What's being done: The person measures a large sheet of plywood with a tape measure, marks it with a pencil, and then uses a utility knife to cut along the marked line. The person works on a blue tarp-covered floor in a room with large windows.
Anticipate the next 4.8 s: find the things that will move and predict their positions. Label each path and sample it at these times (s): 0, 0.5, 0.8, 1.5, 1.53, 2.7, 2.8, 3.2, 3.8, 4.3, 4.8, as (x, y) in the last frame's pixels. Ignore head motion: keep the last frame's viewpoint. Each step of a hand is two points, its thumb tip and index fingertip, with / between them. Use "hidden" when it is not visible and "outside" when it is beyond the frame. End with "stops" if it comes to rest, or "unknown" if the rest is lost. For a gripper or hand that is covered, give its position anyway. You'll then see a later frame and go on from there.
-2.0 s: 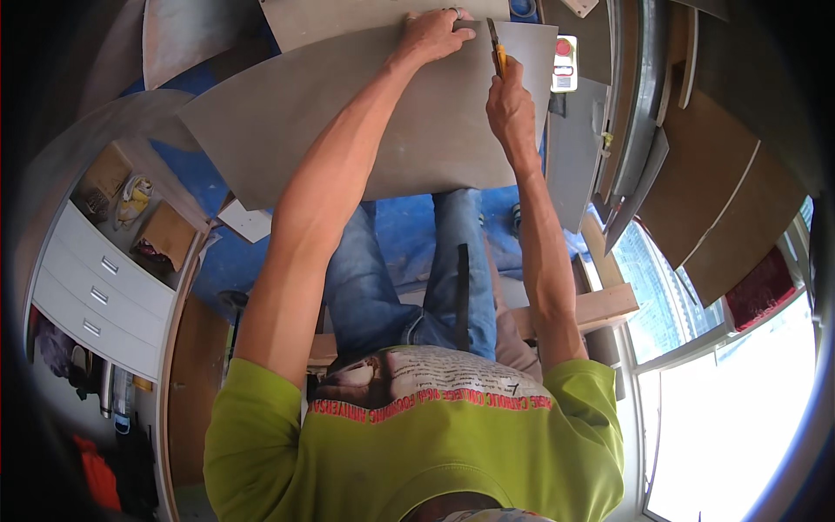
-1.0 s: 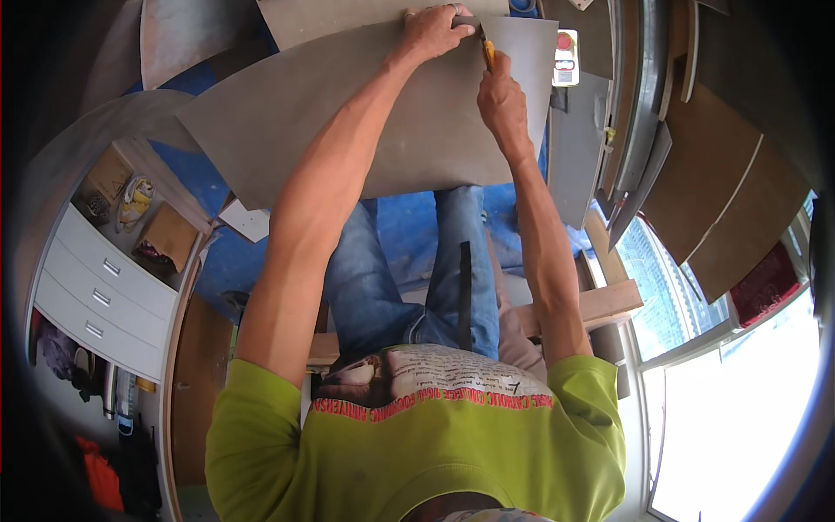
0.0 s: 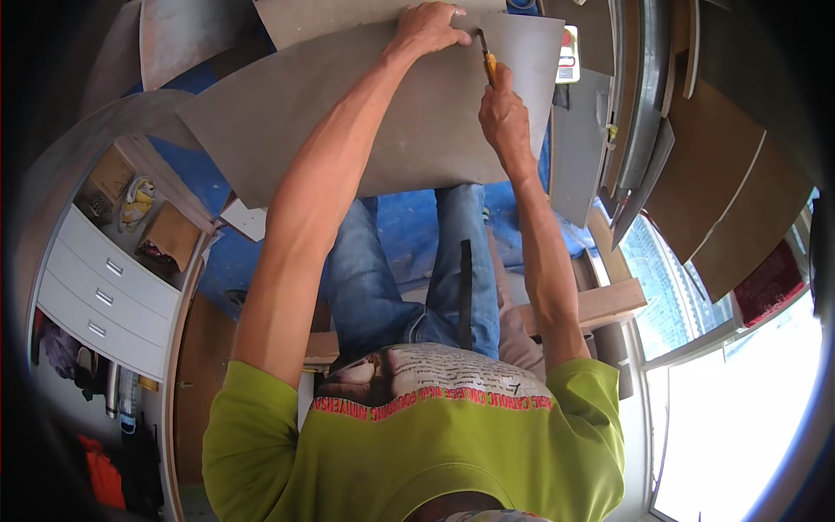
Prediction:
yellow utility knife: (491, 63) (494, 61) (504, 68) (488, 71) (487, 70) (492, 87) (490, 85) (486, 81) (513, 124) (491, 92) (485, 92)
left hand: (467, 41)/(458, 15) (468, 39)/(459, 14) (466, 45)/(459, 19) (464, 45)/(460, 19) (465, 45)/(460, 20) (460, 37)/(477, 24) (459, 39)/(477, 26) (457, 40)/(471, 21) (453, 30)/(467, 17) (456, 41)/(458, 40) (459, 40)/(459, 41)
right hand: (488, 87)/(496, 67) (494, 86)/(503, 68) (503, 95)/(510, 74) (487, 96)/(496, 78) (487, 94)/(496, 77) (492, 112)/(500, 92) (490, 109)/(497, 89) (488, 103)/(495, 84) (512, 146)/(521, 127) (492, 119)/(501, 99) (485, 116)/(495, 96)

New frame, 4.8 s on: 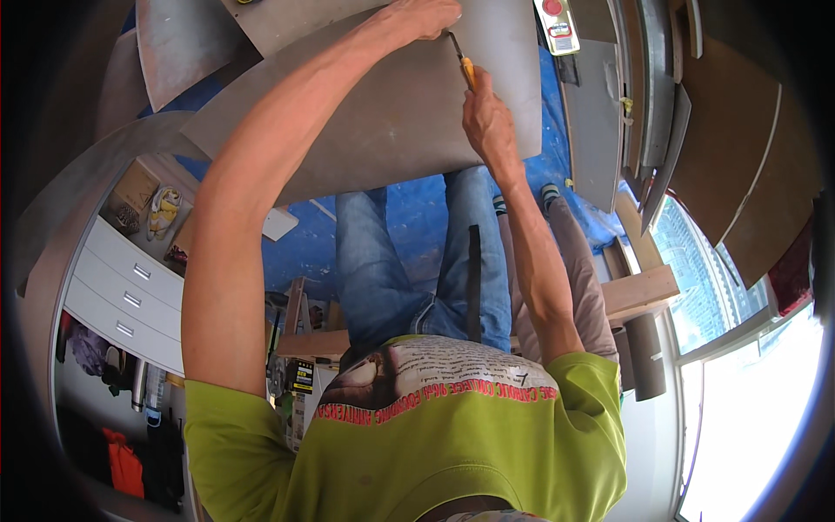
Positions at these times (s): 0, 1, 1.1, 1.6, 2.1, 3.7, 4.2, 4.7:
yellow utility knife: (466, 68) (470, 73) (477, 87) (464, 73) (458, 71) (464, 82) stops
left hand: (434, 22)/(436, 22) (444, 17)/(437, 20) (431, 16)/(423, 18) (429, 24)/(428, 26) (429, 26)/(426, 29) (423, 39)/(426, 36) (431, 35)/(429, 36) (429, 34)/(428, 36)
right hand: (469, 92)/(477, 71) (476, 99)/(483, 78) (484, 112)/(490, 89) (469, 99)/(475, 76) (463, 97)/(470, 74) (468, 108)/(474, 84) stops

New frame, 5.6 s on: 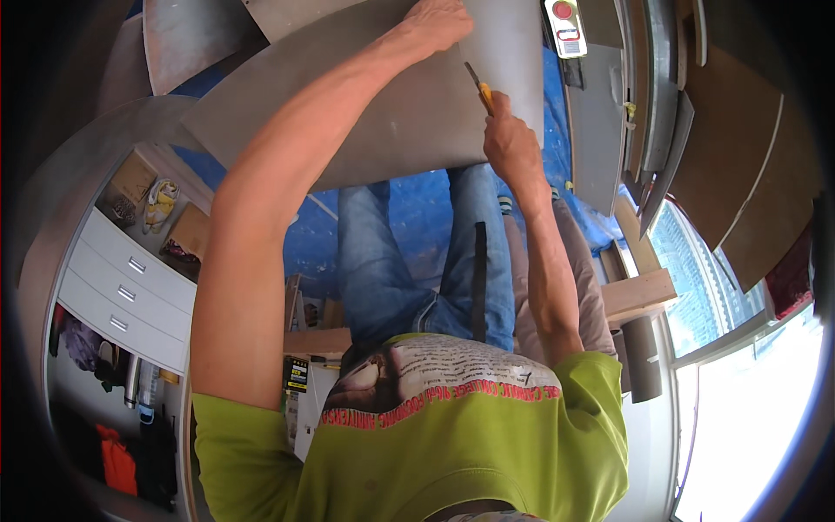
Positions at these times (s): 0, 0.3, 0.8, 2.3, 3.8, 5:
yellow utility knife: (484, 94) (494, 92) (478, 91) (493, 104) (469, 94) (473, 108)
left hand: (454, 30)/(453, 31) (446, 46)/(449, 42) (450, 42)/(448, 43) (448, 50)/(449, 50) (451, 56)/(448, 55) (443, 61)/(444, 61)
right hand: (495, 123)/(500, 99) (497, 118)/(505, 94) (483, 117)/(488, 92) (497, 130)/(504, 105) (474, 118)/(478, 95) (479, 133)/(483, 109)

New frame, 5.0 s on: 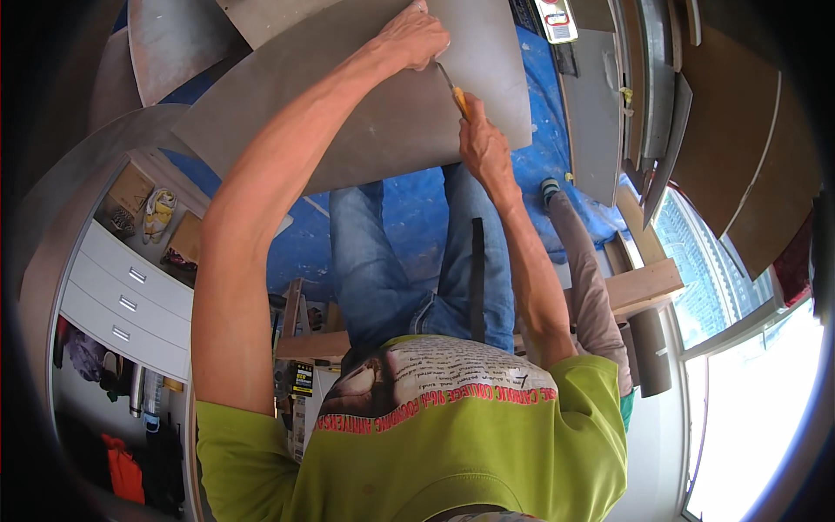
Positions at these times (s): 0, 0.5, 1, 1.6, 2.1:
yellow utility knife: (458, 97) (460, 98) (451, 90) (471, 116) (457, 102)
right hand: (466, 123)/(468, 97) (468, 123)/(470, 97) (457, 115)/(460, 91) (482, 141)/(482, 116) (466, 128)/(468, 102)

